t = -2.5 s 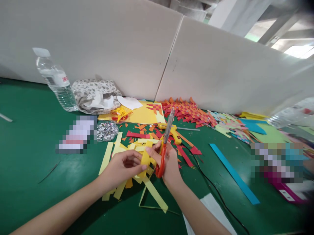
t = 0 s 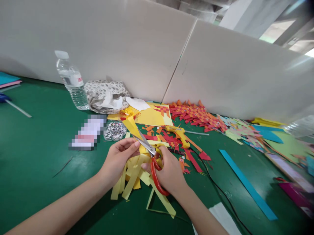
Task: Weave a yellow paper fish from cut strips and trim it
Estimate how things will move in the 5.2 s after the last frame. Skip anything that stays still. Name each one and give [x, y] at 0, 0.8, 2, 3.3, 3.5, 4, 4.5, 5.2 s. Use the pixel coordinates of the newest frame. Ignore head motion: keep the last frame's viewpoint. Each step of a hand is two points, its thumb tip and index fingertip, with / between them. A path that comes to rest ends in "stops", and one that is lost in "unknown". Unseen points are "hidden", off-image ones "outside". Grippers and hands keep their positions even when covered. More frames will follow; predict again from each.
bright yellow paper strips: [134, 132] [131, 132] [128, 132] [143, 148] [142, 148] [140, 146] [142, 148] [142, 148]
left hand: [141, 143]/[138, 143] [137, 139]/[134, 140] [137, 140]/[133, 141] [142, 144]/[142, 145] [138, 140]/[137, 140] [135, 137]/[132, 137] [138, 140]/[136, 140] [138, 140]/[136, 140]

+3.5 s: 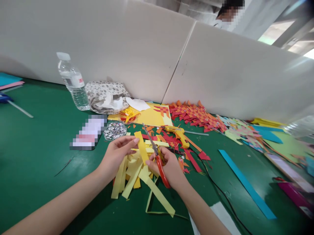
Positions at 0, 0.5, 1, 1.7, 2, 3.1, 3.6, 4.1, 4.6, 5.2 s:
red and yellow handled scissors: [157, 154] [154, 155] [153, 156] [153, 157] [153, 156] [163, 152] [163, 152] [167, 150] [182, 145] [187, 144]
bright yellow paper strips: [142, 148] [140, 146] [142, 147] [142, 148] [142, 149] [143, 151] [144, 152] [146, 161] [157, 158] [160, 157]
left hand: [138, 140]/[137, 140] [135, 137]/[132, 137] [138, 140]/[136, 140] [138, 140]/[136, 140] [137, 140]/[136, 141] [140, 142]/[139, 142] [140, 142]/[139, 143] [149, 153]/[146, 154] [155, 171]/[153, 169] [156, 168]/[152, 165]
right hand: [146, 164]/[154, 158] [147, 164]/[156, 158] [146, 163]/[156, 158] [145, 163]/[159, 164] [145, 163]/[160, 165] [147, 165]/[157, 157] [147, 164]/[157, 156] [149, 160]/[160, 155] [166, 146]/[174, 147] [169, 145]/[178, 146]

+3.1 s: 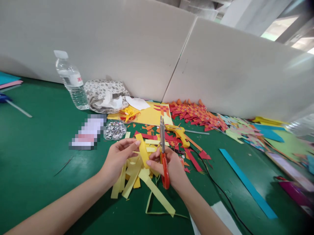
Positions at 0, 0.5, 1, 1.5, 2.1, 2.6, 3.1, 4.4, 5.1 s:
red and yellow handled scissors: [163, 151] [163, 151] [167, 149] [182, 145] [187, 143] [175, 148] [155, 156] [151, 157] [152, 157]
bright yellow paper strips: [143, 151] [144, 151] [146, 161] [157, 158] [160, 156] [152, 170] [138, 142] [139, 145] [137, 142]
left hand: [140, 142]/[138, 142] [140, 141]/[139, 142] [149, 153]/[146, 153] [155, 171]/[153, 169] [156, 168]/[152, 165] [156, 167]/[153, 169] [139, 141]/[137, 142] [140, 143]/[139, 145] [139, 141]/[137, 143]
right hand: [147, 165]/[157, 157] [147, 164]/[157, 156] [149, 160]/[160, 154] [166, 146]/[174, 146] [170, 144]/[178, 145] [157, 152]/[165, 151] [147, 163]/[157, 158] [142, 164]/[157, 162] [145, 163]/[156, 157]

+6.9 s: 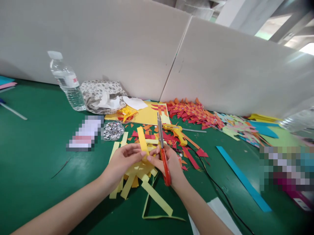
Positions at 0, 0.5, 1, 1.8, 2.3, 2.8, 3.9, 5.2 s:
red and yellow handled scissors: [162, 148] [162, 149] [151, 155] [150, 156] [150, 155] [156, 151] [151, 155] [151, 155]
bright yellow paper strips: [143, 144] [143, 141] [122, 128] [122, 129] [122, 129] [126, 131] [128, 129] [130, 129]
left hand: [146, 152]/[143, 148] [146, 151]/[143, 151] [132, 138]/[128, 138] [134, 140]/[130, 140] [133, 140]/[130, 140] [133, 140]/[129, 141] [137, 142]/[135, 143] [138, 143]/[135, 145]
right hand: [146, 159]/[156, 154] [146, 161]/[156, 155] [144, 163]/[153, 155] [143, 162]/[156, 160] [143, 162]/[157, 162] [148, 158]/[158, 154] [145, 161]/[158, 160] [146, 161]/[155, 158]

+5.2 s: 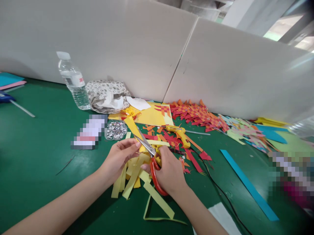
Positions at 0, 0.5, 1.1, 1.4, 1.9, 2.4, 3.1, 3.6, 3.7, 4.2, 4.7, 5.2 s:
red and yellow handled scissors: [154, 157] [153, 156] [169, 149] [180, 147] [185, 146] [189, 145] [174, 148] [157, 154] stops
bright yellow paper strips: [133, 130] [133, 130] [152, 154] [158, 157] [161, 153] [159, 147] [146, 148] [142, 145] [142, 146] [144, 150] stops
left hand: [141, 144]/[138, 145] [142, 144]/[139, 145] [153, 166]/[150, 163] [153, 170]/[152, 168] [155, 176]/[152, 169] [147, 149]/[144, 151] [139, 142]/[136, 143] [141, 140]/[135, 141] [141, 140]/[135, 141] [142, 142]/[137, 143] stops
right hand: [148, 162]/[158, 159] [146, 161]/[158, 161] [153, 154]/[160, 153] [162, 149]/[170, 149] [166, 145]/[175, 147] [168, 146]/[177, 146] [154, 156]/[164, 154] [149, 162]/[158, 155] [147, 163]/[158, 157] [146, 163]/[158, 159] [147, 163]/[160, 161] [148, 162]/[161, 161]

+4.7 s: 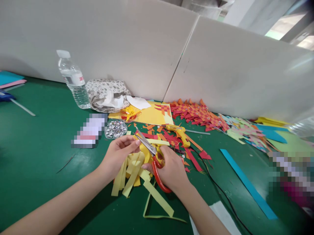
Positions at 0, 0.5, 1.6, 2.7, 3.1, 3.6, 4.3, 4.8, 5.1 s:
red and yellow handled scissors: [155, 155] [155, 154] [154, 155] [159, 150] [155, 154] [160, 148] [170, 142] [171, 142] [173, 143]
bright yellow paper strips: [144, 149] [144, 149] [143, 148] [142, 146] [145, 151] [143, 145] [137, 146] stops
left hand: [141, 141]/[138, 143] [141, 142]/[138, 143] [141, 140]/[137, 142] [140, 141]/[136, 142] [145, 145]/[141, 146] [143, 144]/[139, 145] [136, 137]/[133, 133] [136, 136]/[132, 132] [135, 134]/[133, 130]
right hand: [147, 161]/[160, 160] [148, 160]/[161, 160] [147, 161]/[159, 158] [151, 157]/[162, 155] [149, 160]/[160, 157] [153, 153]/[164, 156] [173, 146]/[176, 140] [170, 142]/[168, 141] [147, 194]/[155, 182]

